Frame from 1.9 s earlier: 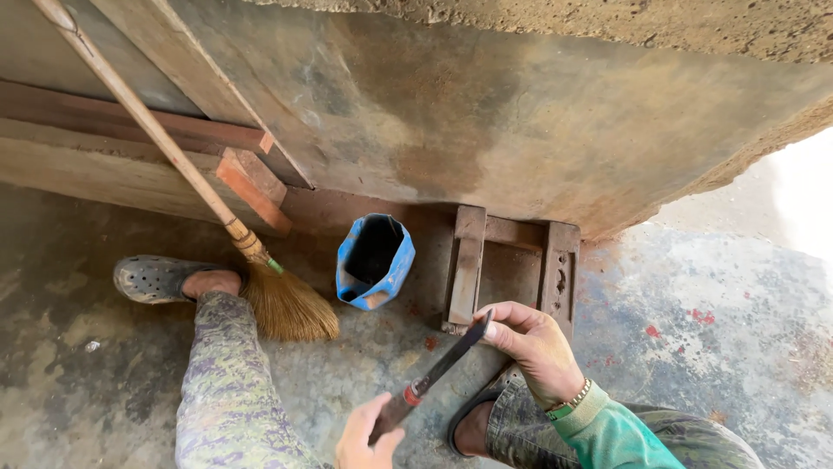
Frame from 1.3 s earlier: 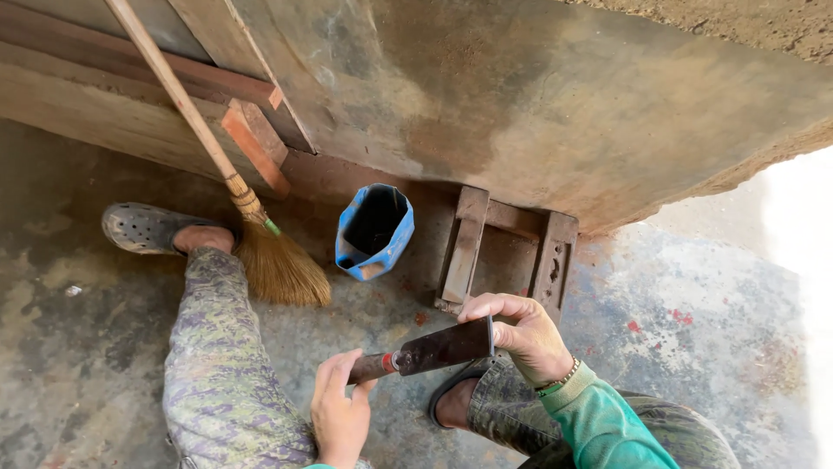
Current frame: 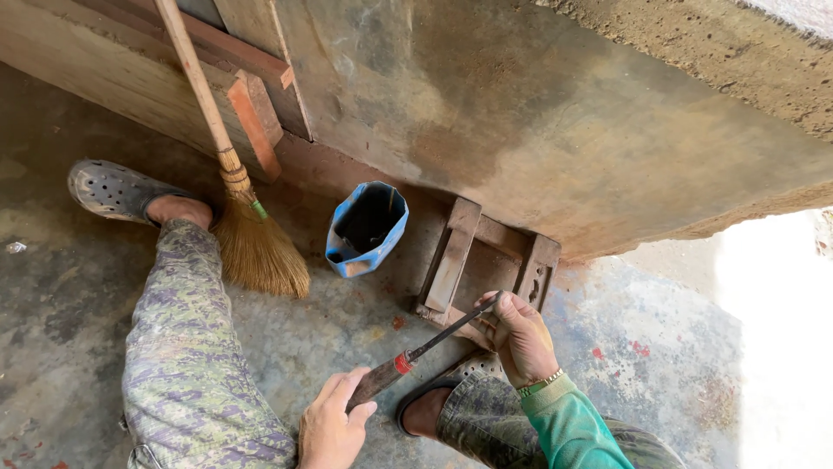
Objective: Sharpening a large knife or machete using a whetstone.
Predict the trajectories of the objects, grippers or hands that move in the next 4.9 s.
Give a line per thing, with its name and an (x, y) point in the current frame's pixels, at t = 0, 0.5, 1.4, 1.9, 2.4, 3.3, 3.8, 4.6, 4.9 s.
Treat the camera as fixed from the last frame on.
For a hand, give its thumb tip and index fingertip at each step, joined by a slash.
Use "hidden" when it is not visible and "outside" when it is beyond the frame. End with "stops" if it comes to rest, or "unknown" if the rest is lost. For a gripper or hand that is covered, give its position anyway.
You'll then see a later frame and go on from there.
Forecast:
wide chisel-like blade with red-collared wooden handle: (416, 354) (429, 352) (404, 323) (410, 329) (407, 354) (416, 324) (406, 344) (416, 347) (414, 342)
left hand: (194, 216)/(184, 215) (192, 209)/(181, 213) (283, 275)/(273, 262) (387, 364)/(375, 371) (393, 370)/(376, 371) (399, 361)/(381, 362) (389, 382)/(375, 383) (397, 383)/(383, 380) (399, 377)/(381, 369)
right hand: (505, 296)/(488, 299) (500, 297)/(494, 302) (454, 344)/(456, 295) (419, 333)/(428, 305) (430, 349)/(429, 309) (434, 344)/(435, 296) (427, 368)/(423, 318) (442, 365)/(436, 316) (437, 367)/(433, 315)

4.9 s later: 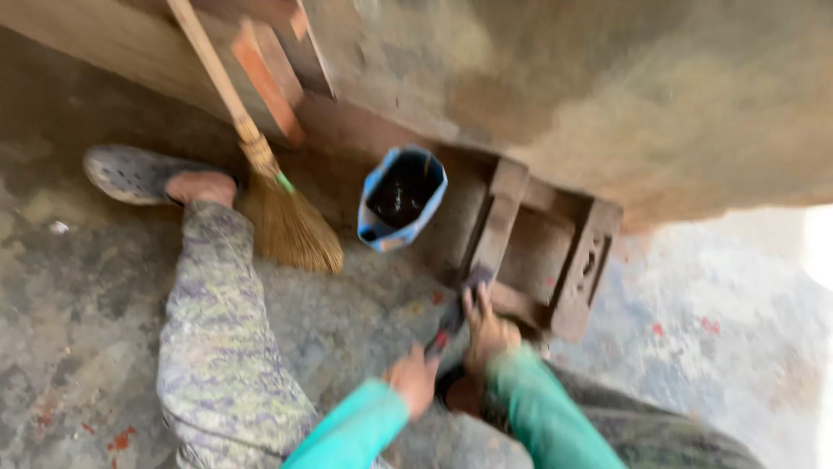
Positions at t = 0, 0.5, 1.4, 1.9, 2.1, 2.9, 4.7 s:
wide chisel-like blade with red-collared wooden handle: (449, 323) (445, 306) (453, 321) (441, 332) (447, 299) (448, 333) (450, 340)
left hand: (434, 360)/(415, 349) (433, 343)/(414, 339) (436, 356)/(421, 356) (425, 370)/(407, 369) (432, 335)/(412, 328) (435, 371)/(413, 362) (440, 351)/(418, 343)
right hand: (475, 351)/(469, 295) (461, 330)/(463, 278) (463, 350)/(473, 289) (453, 370)/(456, 302) (451, 329)/(462, 271) (474, 368)/(463, 308) (469, 336)/(464, 284)

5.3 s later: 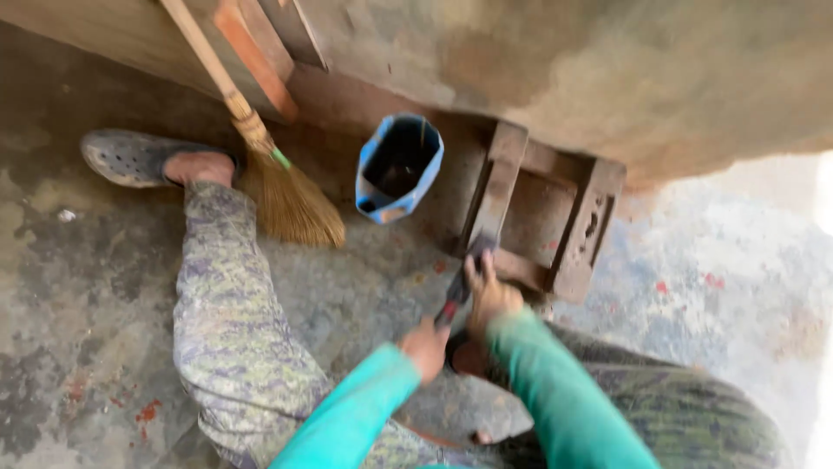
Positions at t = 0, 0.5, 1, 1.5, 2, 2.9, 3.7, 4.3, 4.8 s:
wide chisel-like blade with red-collared wooden handle: (457, 293) (450, 286) (449, 307) (460, 281) (452, 293) (450, 310) (379, 187) (351, 212) (323, 237)
left hand: (446, 331)/(429, 328) (439, 321)/(423, 322) (438, 348)/(422, 350) (453, 319)/(434, 319) (444, 328)/(426, 330) (442, 348)/(425, 348) (370, 205)/(359, 203) (375, 189)/(371, 189) (317, 296)/(326, 269)
right hand: (479, 315)/(471, 263) (469, 304)/(462, 253) (469, 329)/(456, 273) (479, 297)/(468, 247) (470, 312)/(461, 256) (466, 328)/(457, 276) (576, 297)/(569, 242) (581, 299)/(578, 242) (498, 230)/(485, 200)

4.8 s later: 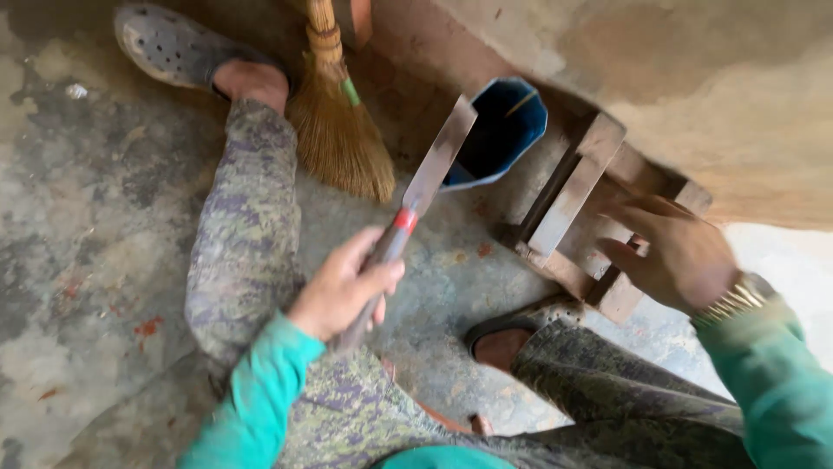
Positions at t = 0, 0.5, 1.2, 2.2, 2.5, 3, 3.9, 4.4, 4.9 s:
wide chisel-like blade with red-collared wooden handle: (414, 206) (388, 189) (387, 176) (385, 178) (389, 184) (415, 203) (454, 227) (452, 222) (450, 221)
dark grey rectangular whetstone: hidden hidden hidden hidden hidden (645, 237) (651, 259) (657, 256) (657, 256)
left hand: (398, 273)/(404, 240) (379, 251)/(389, 227) (379, 231)/(390, 210) (382, 231)/(385, 212) (383, 248)/(389, 221) (401, 271)/(404, 235) (440, 288)/(439, 251) (437, 285)/(437, 248) (426, 283)/(439, 251)
right hand: (603, 246)/(594, 208) (497, 167)/(494, 162) (476, 166)/(480, 165) (477, 143)/(487, 149) (519, 119)/(521, 114) (671, 233)/(667, 228) (628, 279)/(653, 280) (548, 204)/(581, 199) (585, 188)/(572, 165)

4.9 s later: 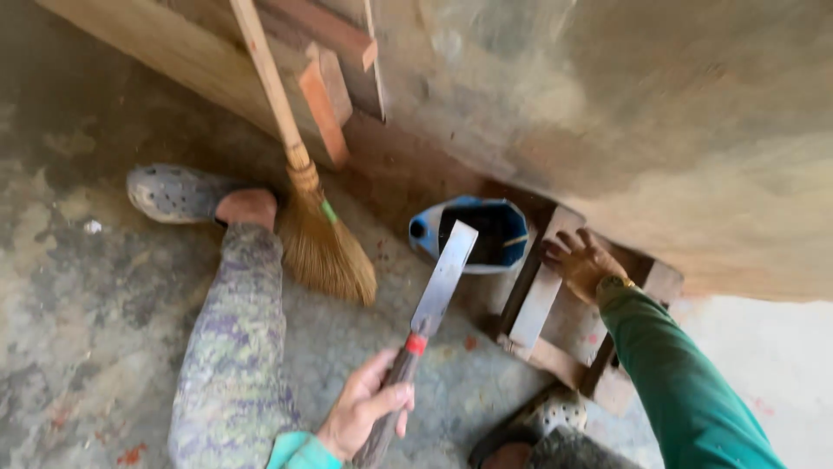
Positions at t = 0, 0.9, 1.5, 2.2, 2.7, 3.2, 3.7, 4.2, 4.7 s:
wide chisel-like blade with red-collared wooden handle: (424, 326) (417, 339) (442, 351) outside outside outside (528, 374) (546, 421) (415, 299)
grey-brown rectangular whetstone: (536, 305) (513, 238) hidden hidden hidden hidden hidden hidden hidden
left hand: (404, 392)/(417, 356) (384, 413)/(409, 375) (408, 422)/(427, 380) (428, 442)/(448, 434) (472, 460)/outside (472, 422)/(531, 433) (445, 401)/(482, 370) outside/(518, 448) (429, 378)/(435, 331)
right hand: (560, 272)/(545, 252) (575, 231)/(551, 213) (525, 296)/(532, 294) outside outside outside outside/(651, 406) (659, 405)/(650, 388) (519, 282)/(513, 263)

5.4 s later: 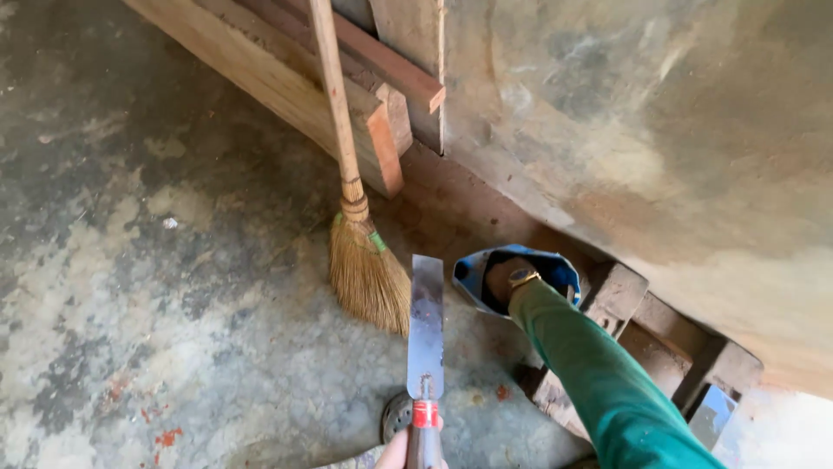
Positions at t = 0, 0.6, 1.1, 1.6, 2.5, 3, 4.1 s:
wide chisel-like blade with red-collared wooden handle: (426, 378) (466, 325) (472, 253) (466, 319) outside (658, 468) outside
left hand: (434, 436)/(437, 430) (441, 329)/(437, 321) (491, 257)/(481, 267) (425, 382)/(426, 349) outside outside/(590, 459) outside
right hand: (469, 272)/(490, 280) (721, 422)/(729, 412) outside unknown

